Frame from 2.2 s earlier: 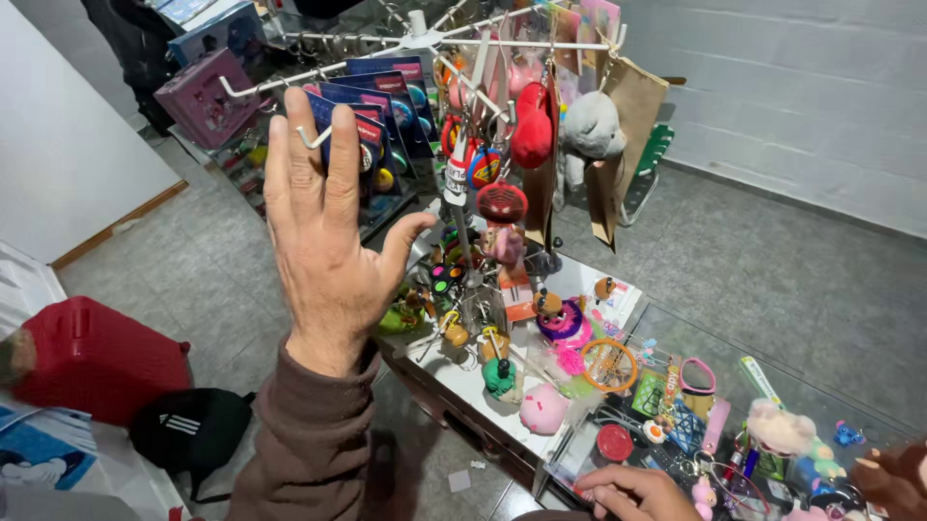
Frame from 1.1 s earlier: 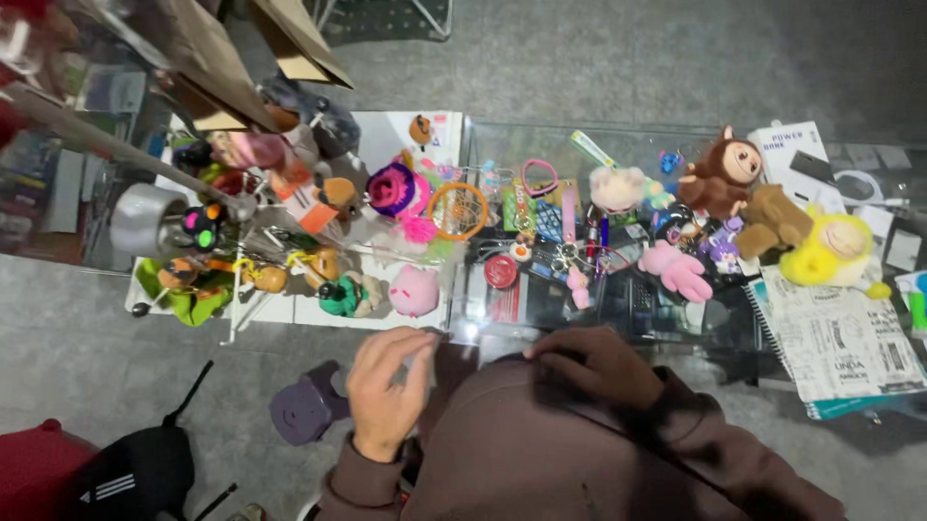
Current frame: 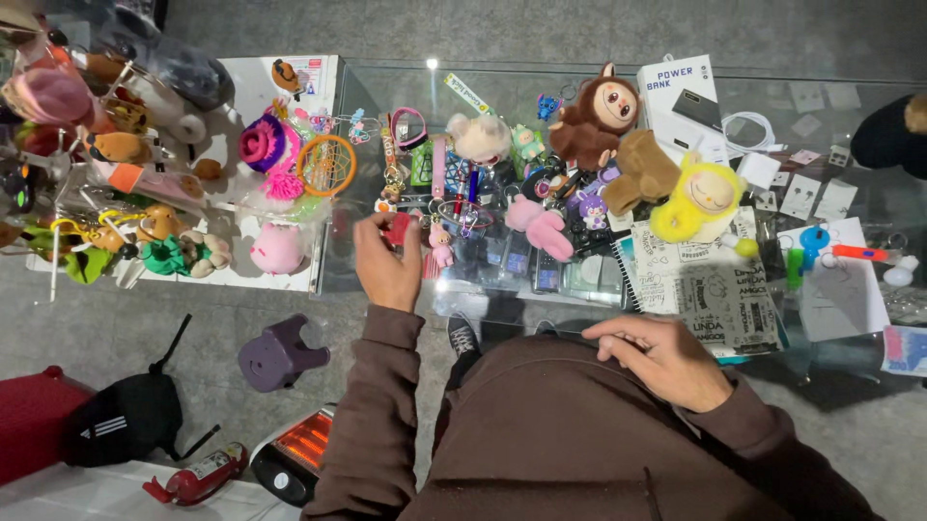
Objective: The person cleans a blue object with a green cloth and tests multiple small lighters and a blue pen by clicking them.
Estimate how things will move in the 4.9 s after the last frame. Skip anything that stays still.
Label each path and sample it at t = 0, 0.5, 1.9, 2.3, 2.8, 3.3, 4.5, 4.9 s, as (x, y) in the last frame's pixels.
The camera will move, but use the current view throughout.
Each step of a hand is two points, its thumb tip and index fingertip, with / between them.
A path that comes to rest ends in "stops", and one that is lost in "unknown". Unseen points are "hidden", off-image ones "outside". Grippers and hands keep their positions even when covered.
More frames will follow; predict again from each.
blue key-shaped keychain: (814, 243) (814, 243) (814, 243) (814, 243) (814, 243) (814, 243) (757, 261) (575, 306)
left hand: (416, 224)/(392, 217) (407, 184)/(386, 174) (413, 205)/(387, 185) (417, 204)/(394, 184) (413, 206)/(394, 188) (413, 206)/(392, 188) (545, 296)/(543, 272) (575, 320)/(579, 322)
right hand: (607, 341)/(585, 333) (599, 339)/(581, 334) (763, 338)/(749, 319) (777, 347)/(757, 334) (793, 369)/(769, 354) (832, 369)/(808, 352) (769, 251)/(755, 241) (585, 304)/(568, 283)

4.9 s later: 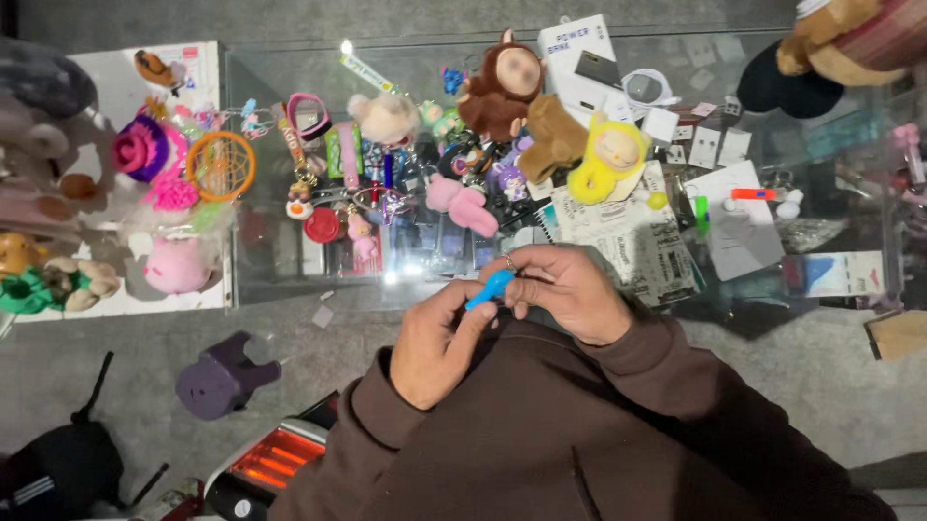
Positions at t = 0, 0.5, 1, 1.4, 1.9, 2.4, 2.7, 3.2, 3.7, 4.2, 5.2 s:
blue key-shaped keychain: (492, 288) (417, 300) (398, 309) (399, 320) (380, 321) (375, 315) (401, 318) (384, 334) (144, 397) outside outside
left hand: (492, 304)/(498, 304) (406, 311)/(413, 327) (385, 314)/(397, 319) (400, 326)/(409, 302) (377, 328)/(382, 312) (379, 324)/(388, 320) (409, 325)/(411, 314) (394, 338)/(392, 323) (152, 390)/(149, 383) outside outside
right hand: (503, 285)/(485, 265) (435, 299)/(418, 281) (408, 320)/(400, 297) (411, 325)/(414, 309) (408, 319)/(415, 309) (432, 310)/(437, 304) (463, 311)/(472, 303) (402, 338)/(391, 318) (393, 328)/(374, 298) (271, 336)/(268, 325) (225, 343)/(223, 331)

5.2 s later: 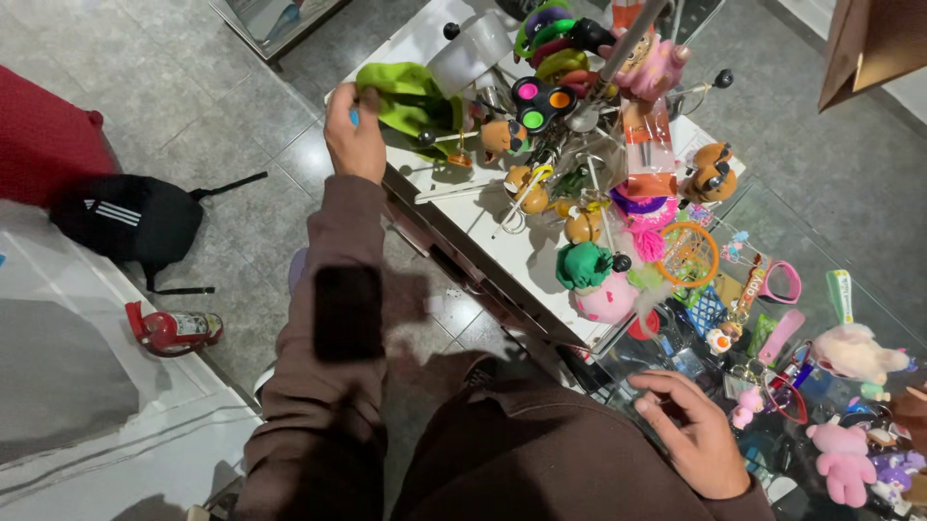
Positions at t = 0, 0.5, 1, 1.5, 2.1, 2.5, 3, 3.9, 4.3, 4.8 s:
blue key-shaped keychain: (355, 116) (444, 228) (608, 435) (756, 471) (814, 517) (790, 496) (780, 474) (813, 490) (809, 482) (848, 500)
lime green cloth: (408, 104) (295, 100) (648, 378) outside outside (796, 511) outside (801, 509) outside (809, 507)
left hand: (367, 91)/(372, 95) (221, 68)/(240, 110) (656, 409)/(647, 410) (790, 503)/(755, 446) outside/(812, 500) outside/(799, 485) (794, 494)/(769, 449) (822, 501)/(817, 478) (812, 490)/(802, 460) (848, 505)/(860, 484)
right hand: (640, 403)/(630, 383) (659, 411)/(647, 390) (606, 494)/(628, 411) outside outside outside outside outside/(825, 520) outside outside/(840, 517)

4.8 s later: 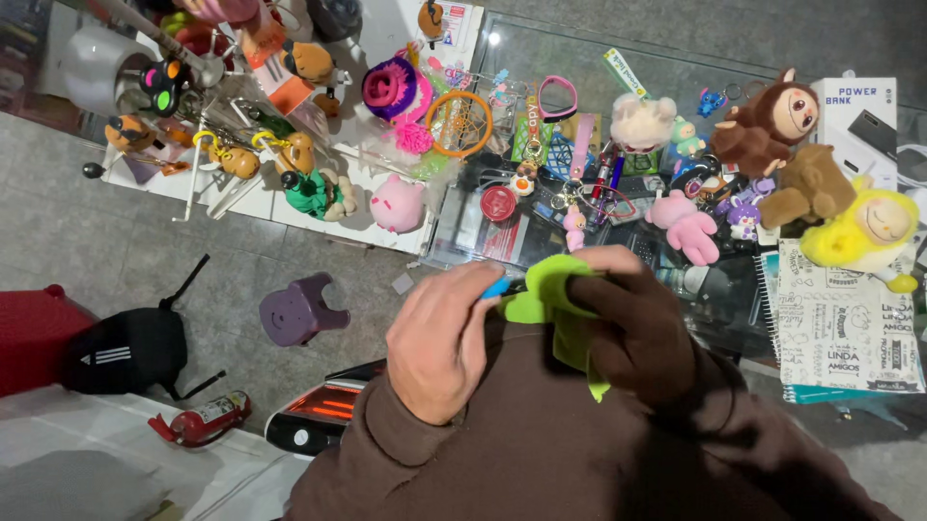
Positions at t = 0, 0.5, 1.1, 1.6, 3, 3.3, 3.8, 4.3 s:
blue key-shaped keychain: (497, 288) (484, 286) (501, 295) (496, 295) (490, 273) (498, 275) (490, 268) (494, 292)
lime green cloth: (559, 304) (535, 303) (552, 299) (556, 298) (566, 296) (549, 297) (527, 291) (523, 281)
left hand: (498, 293)/(502, 269) (492, 290)/(493, 267) (509, 298)/(505, 274) (499, 303)/(496, 284) (492, 291)/(496, 244) stops
right hand: (593, 311)/(563, 300) (563, 316)/(520, 301) (527, 298)/(546, 292) (550, 304)/(544, 293) (574, 286)/(563, 286) (553, 301)/(547, 299) (540, 300)/(529, 305) (532, 298)/(524, 296)

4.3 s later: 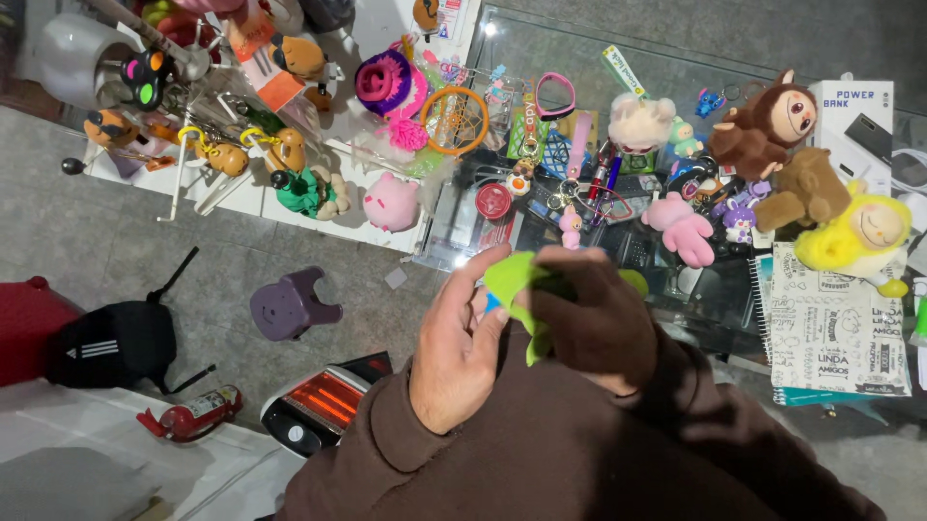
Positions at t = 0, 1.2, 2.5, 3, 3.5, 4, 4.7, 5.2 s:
blue key-shaped keychain: (492, 301) (462, 280) (450, 283) (433, 317) (194, 429) (32, 247) (185, 175) (168, 260)
lime green cloth: (521, 289) (533, 319) (583, 308) (582, 321) (130, 448) outside (68, 160) outside
left hand: (497, 305)/(498, 246) (444, 262)/(480, 229) (430, 267)/(458, 246) (458, 333)/(468, 268) (236, 421)/(243, 392) (61, 220)/(47, 211) (199, 176)/(187, 172) (164, 240)/(172, 225)
right hand: (531, 307)/(523, 305) (557, 313)/(527, 320) (629, 308)/(593, 294) (646, 275)/(632, 248) (461, 325)/(444, 320) (439, 321)/(431, 313) (457, 307)/(450, 298) (476, 283)/(462, 276)

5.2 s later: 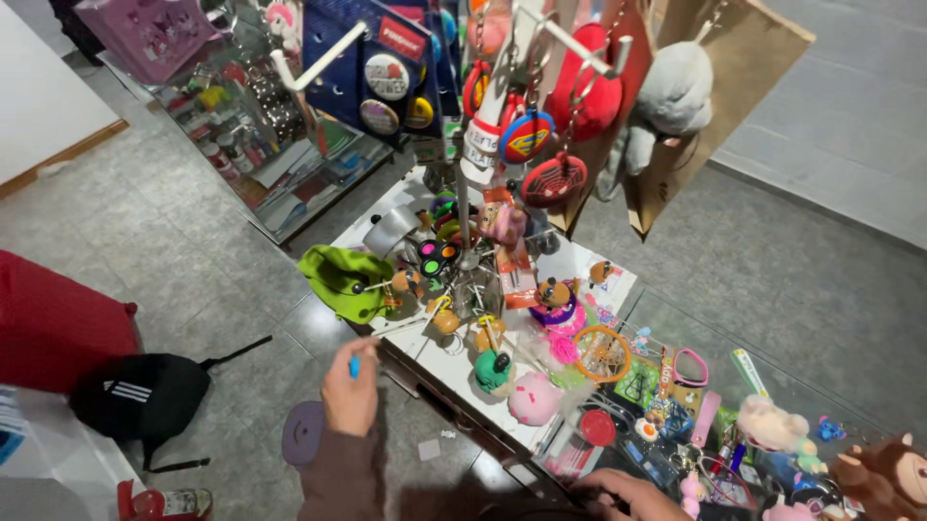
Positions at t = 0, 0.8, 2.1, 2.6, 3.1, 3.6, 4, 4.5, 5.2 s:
blue key-shaped keychain: (355, 366) (491, 456) (309, 129) (394, 119) (383, 125) (373, 131) hidden hidden hidden
left hand: (368, 352)/(375, 342) (515, 441)/(510, 420) (355, 75)/(313, 51) (367, 61)/(327, 39) (388, 39)/(332, 8) (382, 194)/(301, 153) (489, 475)/(496, 469) outside/(585, 520) outside
right hand: (590, 503)/(575, 489) (517, 430)/(513, 424) (465, 364)/(464, 332) (558, 453)/(550, 452) (551, 474)/(542, 475) (554, 486)/(550, 482) (569, 511)/(563, 497) outside unknown

